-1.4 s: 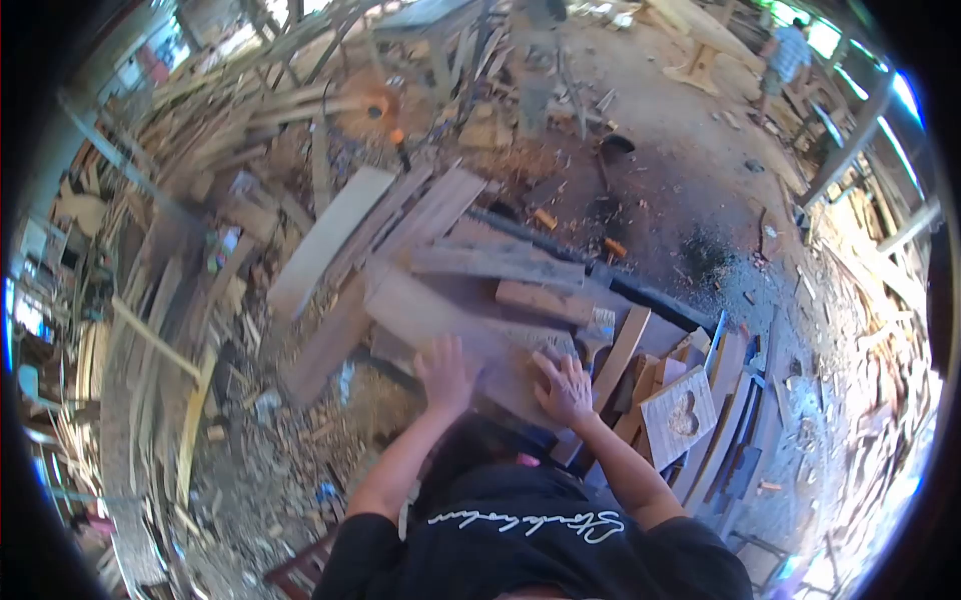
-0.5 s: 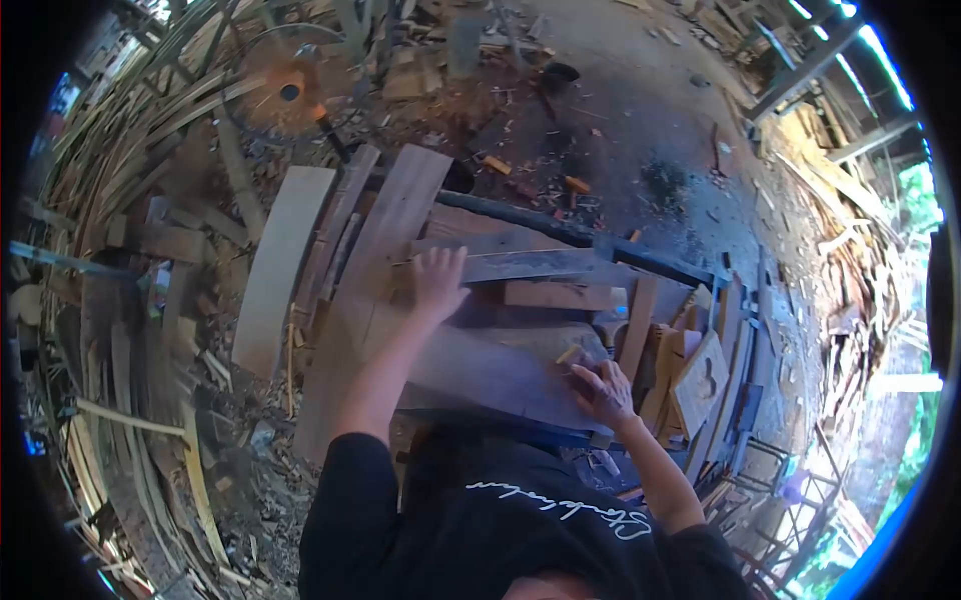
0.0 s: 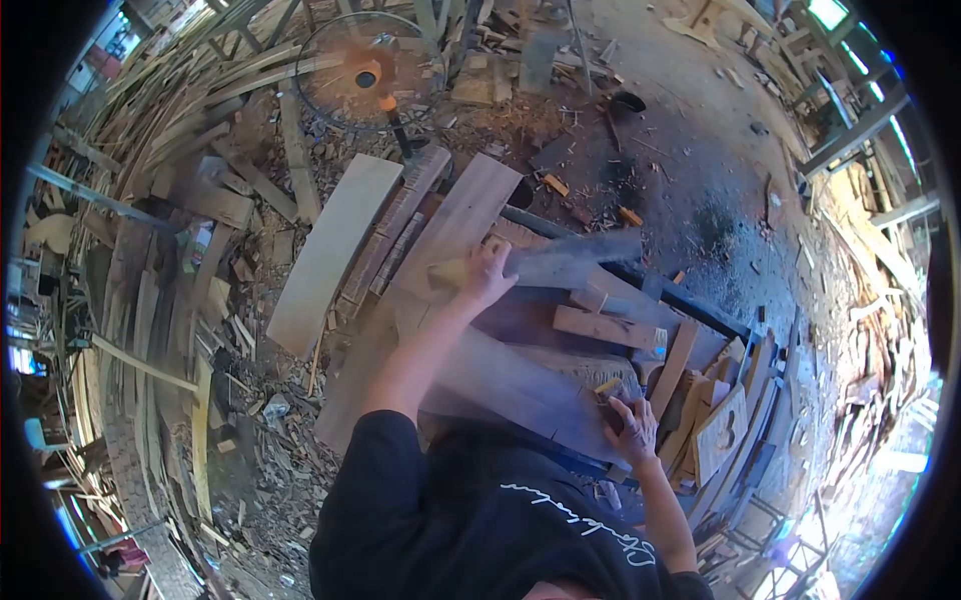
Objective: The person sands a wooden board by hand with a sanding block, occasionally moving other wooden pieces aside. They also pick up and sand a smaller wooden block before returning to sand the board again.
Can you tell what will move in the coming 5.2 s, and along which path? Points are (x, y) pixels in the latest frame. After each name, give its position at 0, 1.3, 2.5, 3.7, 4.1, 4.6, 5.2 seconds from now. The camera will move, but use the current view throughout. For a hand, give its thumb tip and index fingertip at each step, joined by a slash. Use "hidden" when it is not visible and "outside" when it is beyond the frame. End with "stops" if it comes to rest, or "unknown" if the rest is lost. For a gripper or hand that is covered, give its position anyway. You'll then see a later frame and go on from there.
curved grey wooden slat: (538, 261) (408, 217) (375, 228) stops
small wooden block: hidden hidden (413, 229) (444, 272) (522, 363) (469, 485) (460, 452)
left hand: (514, 279)/(508, 248) (398, 254)/(380, 228) (411, 238)/(403, 229) (443, 265)/(423, 245) (531, 374)/(508, 356) (486, 488)/(459, 480) (465, 449)/(452, 445)

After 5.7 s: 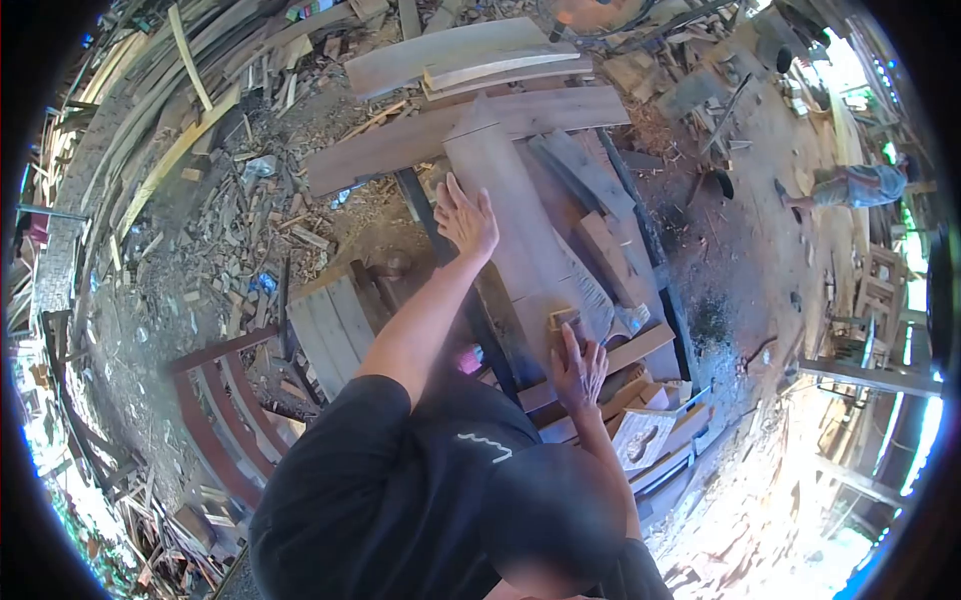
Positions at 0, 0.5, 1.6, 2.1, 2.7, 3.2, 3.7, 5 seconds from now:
sanding block wrapped in dark sandpaper: (566, 331) (510, 207) (517, 208) (529, 247) (534, 250) (548, 289) (527, 240) (533, 242)
left hand: (486, 193)/(449, 176) (484, 190)/(467, 166) (531, 175)/(516, 196) (539, 213)/(529, 231) (546, 218)/(536, 231) (564, 255)/(555, 263) (537, 200)/(527, 223) (547, 215)/(535, 226)
right hand: (557, 353)/(567, 323) (506, 232)/(506, 199) (504, 232)/(507, 210) (514, 272)/(515, 247) (516, 281)/(519, 257) (526, 314)/(532, 290) (515, 265)/(520, 240) (518, 260)/(539, 229)

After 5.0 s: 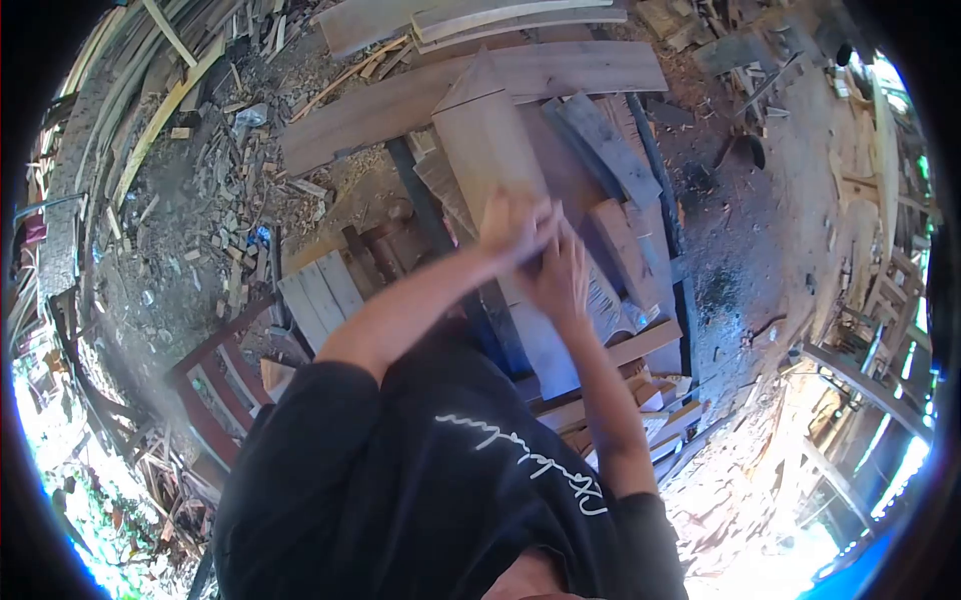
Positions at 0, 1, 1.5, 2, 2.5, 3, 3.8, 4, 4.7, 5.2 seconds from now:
sanding block wrapped in dark sandpaper: (536, 244) (535, 228) (532, 230) (523, 243) (535, 280) (574, 271) (588, 312) (590, 313) (563, 264) (540, 220)
left hand: (556, 214)/(540, 227) (565, 191)/(549, 197) (556, 189)/(542, 197) (543, 202)/(528, 211) (561, 248)/(544, 255) (516, 250)/(518, 218) (522, 231)/(510, 175) (509, 206)/(490, 153) (474, 168)/(445, 139) (472, 171)/(451, 140)
right hand: (517, 263)/(544, 228) (517, 246)/(552, 220) (513, 248)/(545, 221) (502, 261)/(533, 234) (515, 301)/(546, 277) (558, 295)/(590, 281) (571, 328)/(603, 324) (572, 329)/(604, 325) (547, 285)/(581, 275) (523, 238)/(555, 225)

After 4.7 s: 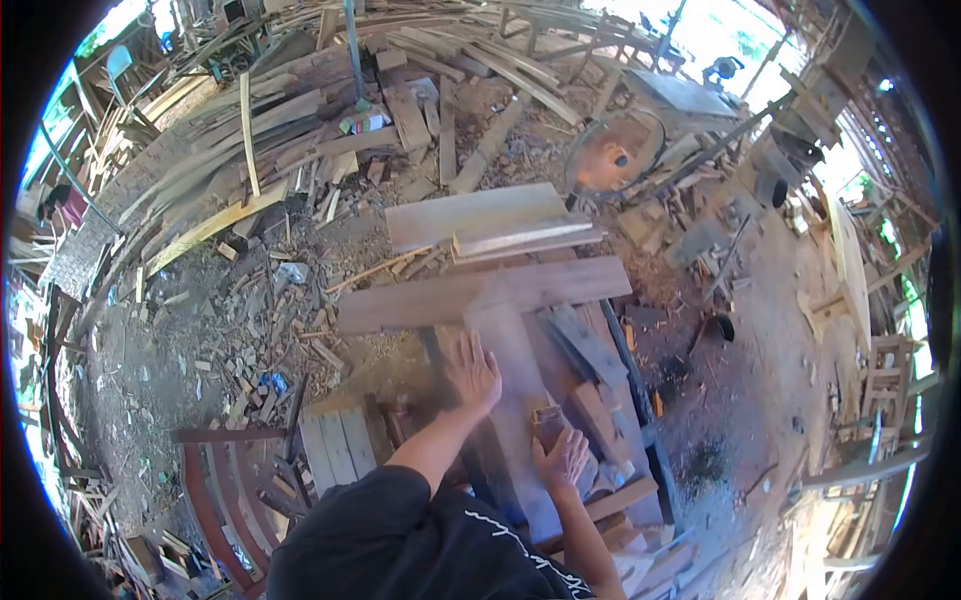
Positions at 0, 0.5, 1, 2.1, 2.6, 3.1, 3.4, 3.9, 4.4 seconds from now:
sanding block wrapped in dark sandpaper: (550, 426) (533, 393) (506, 328) (499, 304) (515, 337) (536, 384) (520, 328) (521, 318) (537, 364)
right hand: (537, 442)/(563, 434) (520, 406)/(543, 397) (496, 344)/(525, 321) (490, 316)/(518, 298) (509, 345)/(530, 336) (525, 402)/(558, 381) (512, 340)/(535, 328) (509, 328)/(535, 315) (527, 381)/(557, 363)

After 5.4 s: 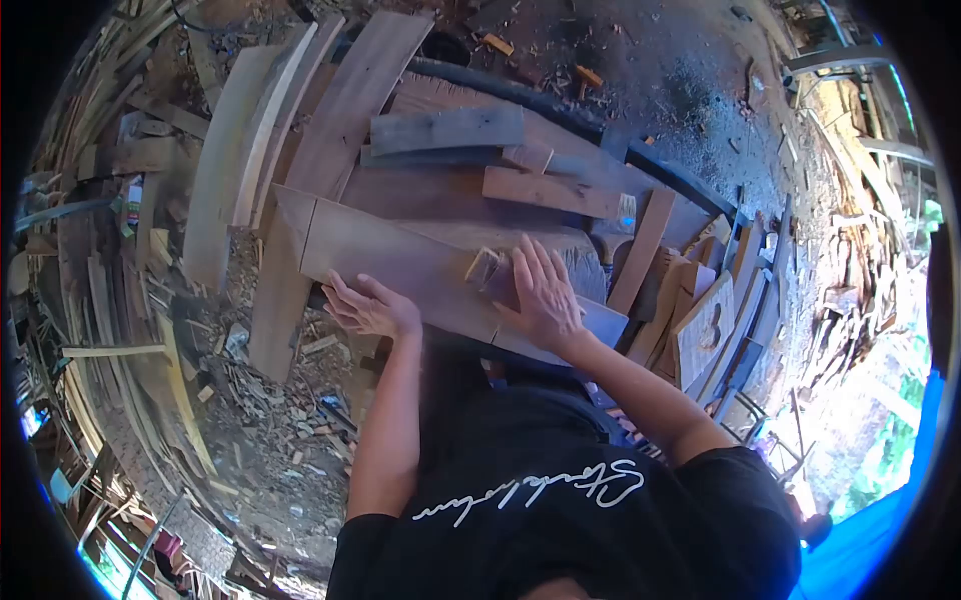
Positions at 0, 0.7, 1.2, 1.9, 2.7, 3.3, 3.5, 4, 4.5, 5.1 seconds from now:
sanding block wrapped in dark sandpaper: (497, 276) (458, 260) (472, 274) (417, 254) (566, 287) stops
left hand: (361, 273)/(330, 272) (363, 275)/(331, 274) (362, 276)/(330, 275) (361, 278)/(328, 274) (429, 272)/(380, 259) (543, 355)/(521, 324) (528, 361)/(508, 333) (462, 392)/(455, 389) (432, 400)/(431, 394) (493, 351)/(497, 352)
right hand: (496, 301)/(512, 246) (462, 289)/(474, 231) (473, 298)/(479, 240) (429, 278)/(429, 219) (562, 307)/(586, 266) (564, 308)/(590, 272) (564, 308)/(590, 270) (562, 302)/(588, 263) stops

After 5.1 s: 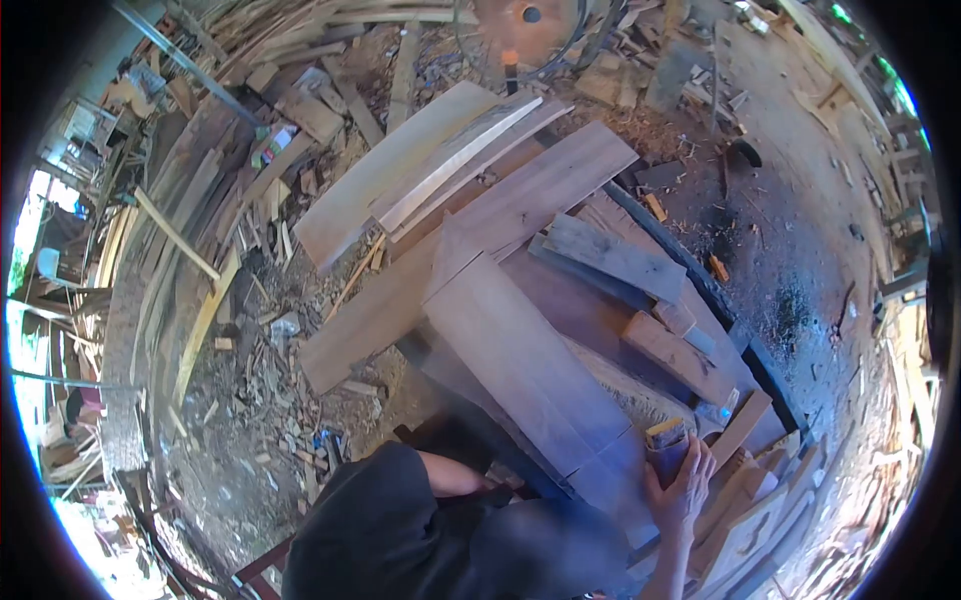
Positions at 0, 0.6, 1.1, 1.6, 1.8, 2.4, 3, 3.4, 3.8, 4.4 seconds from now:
sanding block wrapped in dark sandpaper: (668, 449) (683, 464) (642, 535) outside outside (735, 585) stops
left hand: (540, 487)/(542, 490) (484, 499)/(495, 486) (516, 477)/(543, 449) (560, 474)/(616, 438) (572, 471)/(622, 426) (589, 465)/(635, 421) (595, 462)/(633, 417) stops
right hand: (653, 470)/(697, 435) (659, 474)/(707, 462) (613, 531)/(639, 530) outside (729, 593)/(743, 599) outside outside outside outside (701, 592)/(705, 593)

